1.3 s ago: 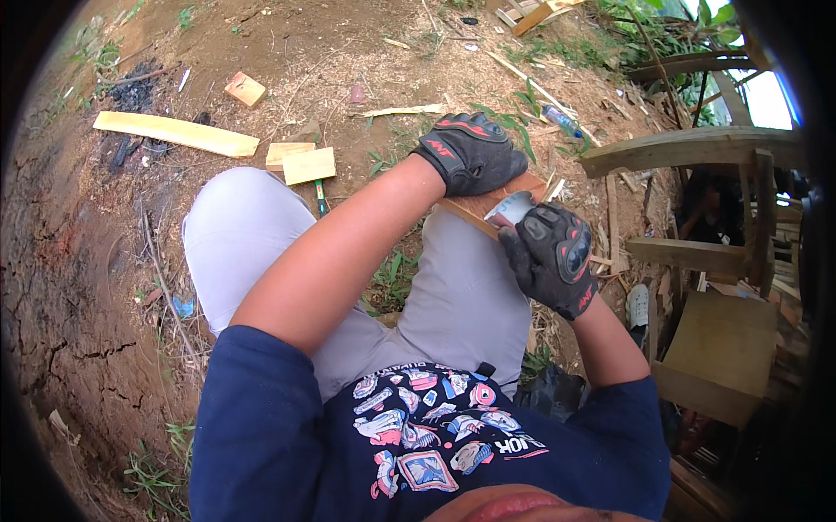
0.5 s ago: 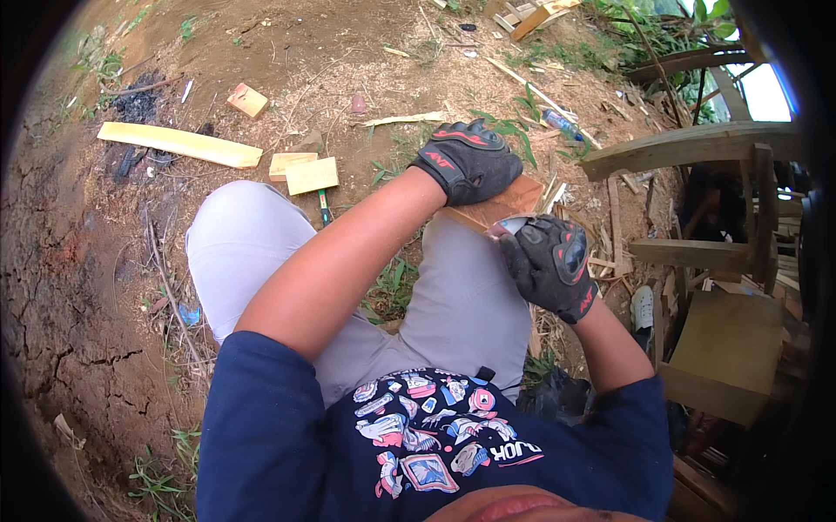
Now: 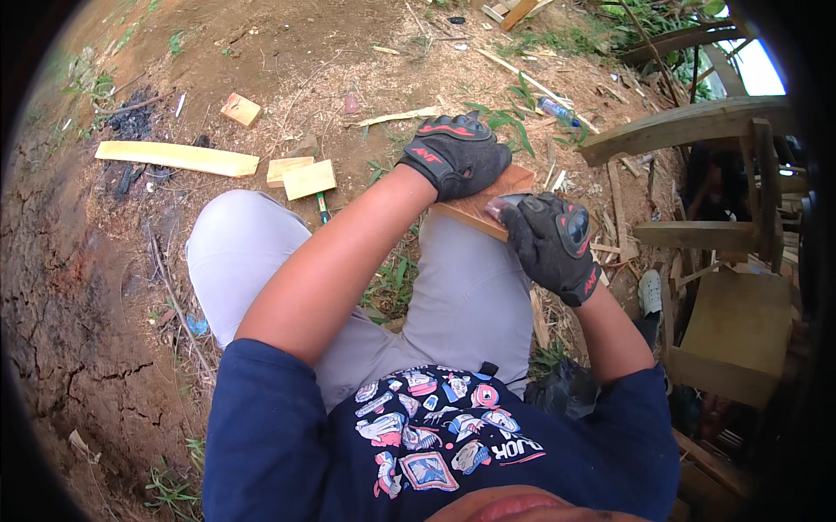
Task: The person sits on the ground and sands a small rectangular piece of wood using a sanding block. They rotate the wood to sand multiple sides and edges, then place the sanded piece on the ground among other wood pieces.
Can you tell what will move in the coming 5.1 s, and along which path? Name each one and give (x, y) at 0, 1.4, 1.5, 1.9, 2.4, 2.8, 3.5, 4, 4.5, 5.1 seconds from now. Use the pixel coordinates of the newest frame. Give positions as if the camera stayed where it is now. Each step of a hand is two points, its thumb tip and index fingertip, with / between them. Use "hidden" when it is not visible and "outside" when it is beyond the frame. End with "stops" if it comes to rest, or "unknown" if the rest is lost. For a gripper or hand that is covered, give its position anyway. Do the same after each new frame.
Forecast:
small rectangular wood block: (479, 202) (463, 203) (475, 199) (471, 192) (510, 174) (502, 194) (503, 186) (494, 178) (503, 186) (507, 187)
reddish-brown sandpaper piece: (504, 207) (488, 209) (518, 159) (478, 213) (549, 199) (534, 209) (549, 213) (530, 210) (578, 224) (586, 209)
left hand: (494, 156)/(481, 150) (478, 163)/(470, 156) (477, 161)/(470, 156) (471, 163)/(465, 154) (499, 135)/(485, 127) (490, 162)/(480, 158) (490, 156)/(480, 150) (482, 148)/(475, 142) (488, 150)/(483, 145) (493, 152)/(486, 145)
right hand: (507, 213)/(498, 201) (505, 210)/(486, 193) (516, 193)/(497, 174) (499, 204)/(481, 191) (575, 185)/(555, 179) (553, 191)/(534, 186) (561, 222)/(549, 207) (535, 221)/(522, 216) (611, 224)/(584, 185) (605, 201)/(586, 199)

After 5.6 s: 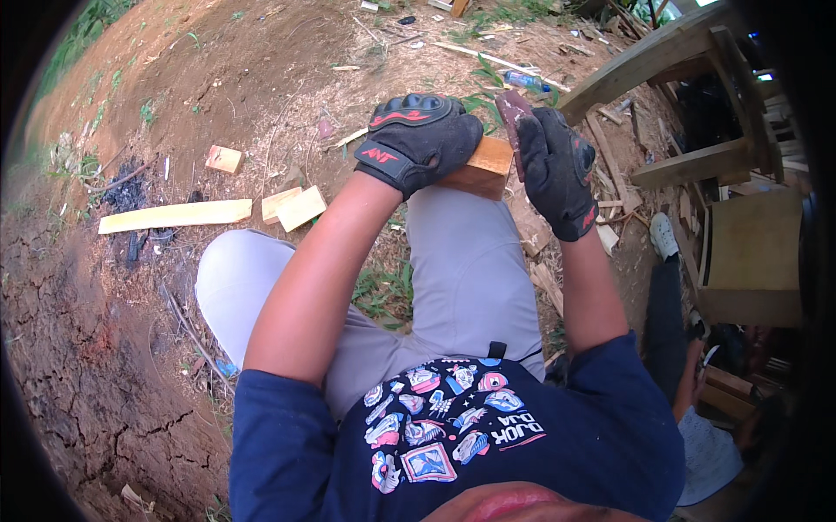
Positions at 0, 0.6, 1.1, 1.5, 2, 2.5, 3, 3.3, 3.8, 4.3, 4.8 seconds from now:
small rectangular wood block: (479, 167) (472, 165) (481, 167) (479, 166) (488, 171) (495, 172) (497, 171) (495, 167) (497, 172) (501, 171) (506, 166)
reddish-brown sandpaper piece: (512, 128) (511, 163) (564, 175) (555, 157) (543, 165) (559, 159) (542, 186) (524, 197) (528, 190) (531, 200) (533, 160)
left hand: (462, 130)/(448, 129) (454, 125)/(437, 129) (450, 135)/(443, 133) (456, 132)/(443, 133) (475, 128)/(448, 132) (471, 132)/(455, 131) (465, 139)/(455, 135) (464, 134)/(450, 132) (466, 145)/(455, 138) (468, 141)/(457, 135) (485, 130)/(479, 121)
right hand: (517, 136)/(514, 113) (524, 171)/(517, 150) (592, 175)/(569, 153) (588, 165)/(562, 143) (526, 177)/(534, 153) (582, 172)/(573, 145) (527, 189)/(542, 169) (504, 228)/(523, 184) (508, 193)/(516, 209) (546, 206)/(539, 170) (533, 176)/(525, 141)

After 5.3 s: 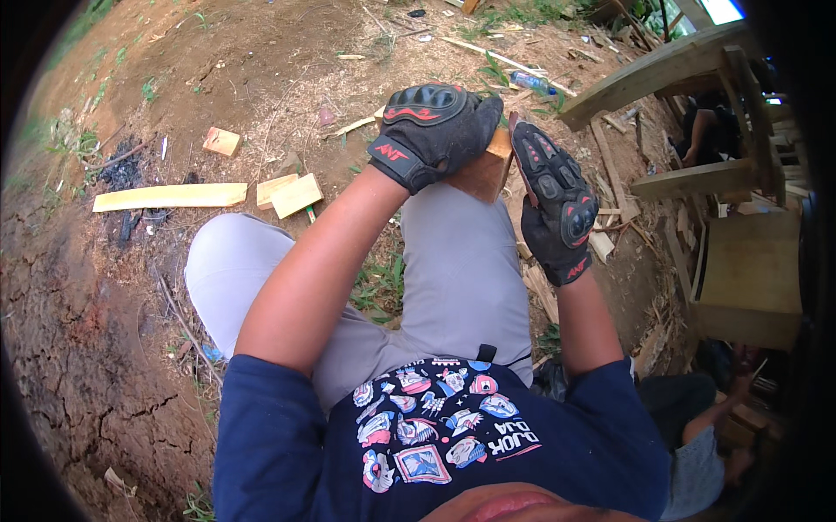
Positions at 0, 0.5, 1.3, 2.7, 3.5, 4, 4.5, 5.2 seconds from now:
small rectangular wood block: (486, 167) (486, 170) (488, 162) (496, 163) (500, 171) (502, 166) (495, 165) (506, 167)
reddish-brown sandpaper piece: (519, 153) (512, 146) (529, 142) (513, 191) (525, 197) (526, 177) (519, 179) (528, 173)
right hand: (535, 183)/(519, 140) (523, 173)/(515, 134) (553, 125)/(541, 127) (518, 152)/(518, 155) (526, 134)/(528, 144) (518, 165)/(515, 129) (516, 132)/(523, 132) (526, 132)/(527, 129)

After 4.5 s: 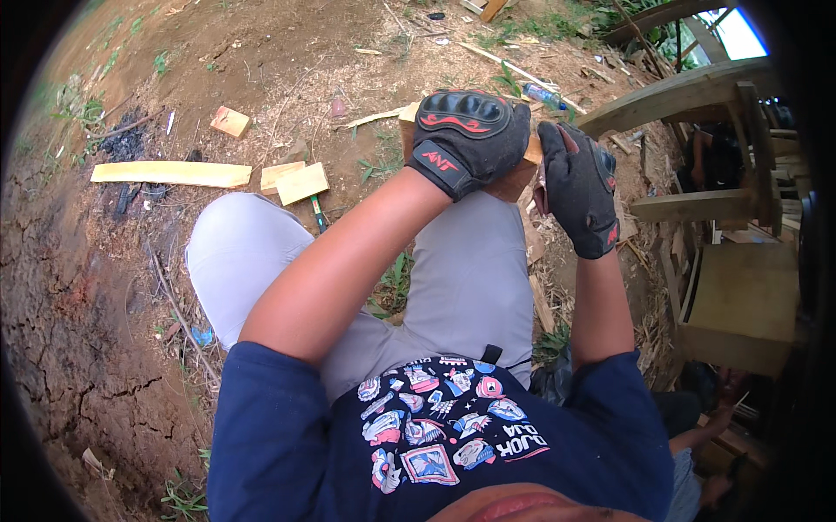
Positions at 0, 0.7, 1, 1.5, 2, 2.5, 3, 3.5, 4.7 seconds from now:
small rectangular wood block: (519, 171) (529, 174) (524, 171) (512, 167) (512, 165) (496, 159) (485, 164) (502, 168) (488, 194)
reddish-brown sandpaper piece: (542, 187) (550, 182) (545, 183) (535, 178) (535, 172) (519, 169) (503, 176) (543, 173) (526, 205)
left hand: (518, 126)/(505, 121) (525, 127)/(513, 118) (518, 127)/(510, 116) (505, 128)/(496, 112) (506, 130)/(501, 114) (491, 123)/(483, 111) (479, 126)/(479, 112) (505, 129)/(492, 124) (463, 203)/(502, 154)
right hand: (546, 142)/(550, 143) (554, 143)/(553, 140) (546, 141)/(545, 142) (531, 147)/(536, 144) (540, 145)/(543, 142) (520, 151)/(521, 146) (507, 165)/(514, 156) (545, 159)/(550, 143) (522, 204)/(526, 177)

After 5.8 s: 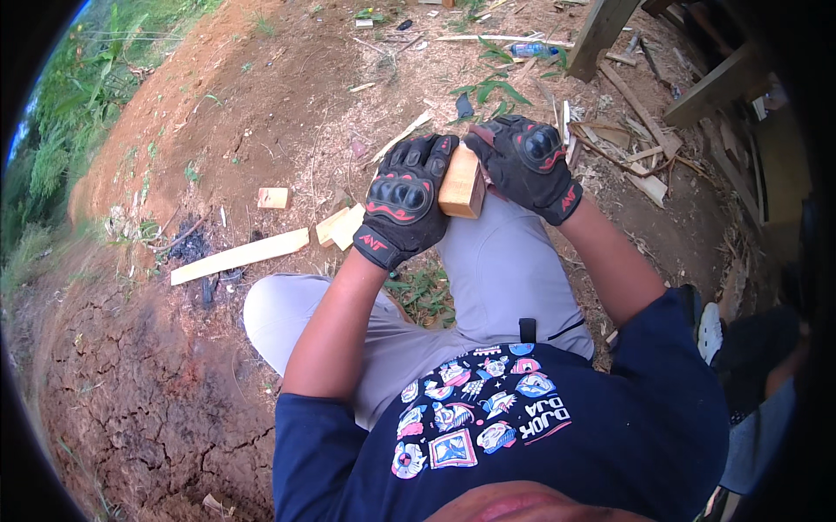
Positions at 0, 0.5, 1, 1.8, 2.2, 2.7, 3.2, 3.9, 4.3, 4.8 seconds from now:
small rectangular wood block: (460, 183) (461, 181) (464, 183) (463, 182) (463, 183) (467, 180) (462, 183) (482, 190) (469, 210) (477, 166)
reddish-brown sandpaper piece: (479, 141) (479, 153) (483, 167) (483, 175) (484, 148) (490, 136) (487, 152) (515, 170) (485, 188) (502, 172)
left hand: (450, 197)/(452, 139) (448, 195)/(451, 139) (447, 196)/(450, 137) (444, 198)/(448, 140) (445, 196)/(449, 141) (447, 197)/(455, 137) (449, 197)/(451, 139) (509, 247)/(476, 135) (458, 176)/(443, 164) (456, 129)/(449, 132)
right hand: (476, 163)/(469, 144) (477, 175)/(467, 155) (481, 192)/(469, 166) (482, 199)/(474, 178) (477, 176)/(475, 155) (479, 154)/(482, 147) (484, 180)/(474, 150) (512, 148)/(509, 144) (483, 176)/(477, 151) (493, 138)/(495, 126)

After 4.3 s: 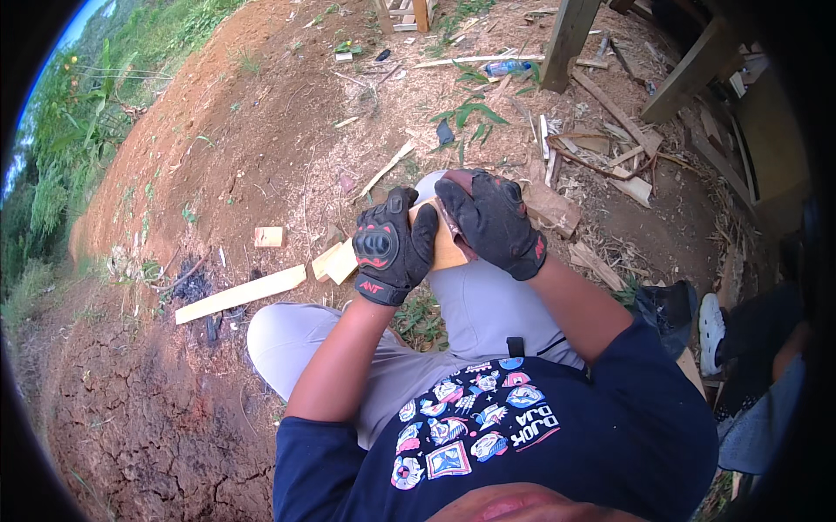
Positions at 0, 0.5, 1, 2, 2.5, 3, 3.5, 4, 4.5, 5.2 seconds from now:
small rectangular wood block: (441, 240) (443, 198) (443, 193) (439, 195) (442, 200) (442, 199) (437, 194) (438, 194) stops
reddish-brown sandpaper piece: (452, 218) (466, 201) (461, 182) (461, 179) (464, 182) (449, 141) (459, 136) (511, 111) (463, 147) (493, 152)
left hand: (427, 209)/(413, 198) (419, 165)/(414, 168) (423, 170)/(413, 167) (420, 175)/(413, 172) (422, 171)/(415, 167) (410, 168)/(411, 168) (412, 169)/(408, 169) (415, 167)/(410, 167) stops
right hand: (448, 207)/(442, 184) (452, 170)/(456, 157) (449, 165)/(442, 144) (452, 179)/(438, 147) (459, 186)/(444, 148) (444, 110)/(447, 103) (440, 108)/(448, 106) (495, 101)/(484, 108) (457, 111)/(469, 117) (482, 118)/(497, 123)

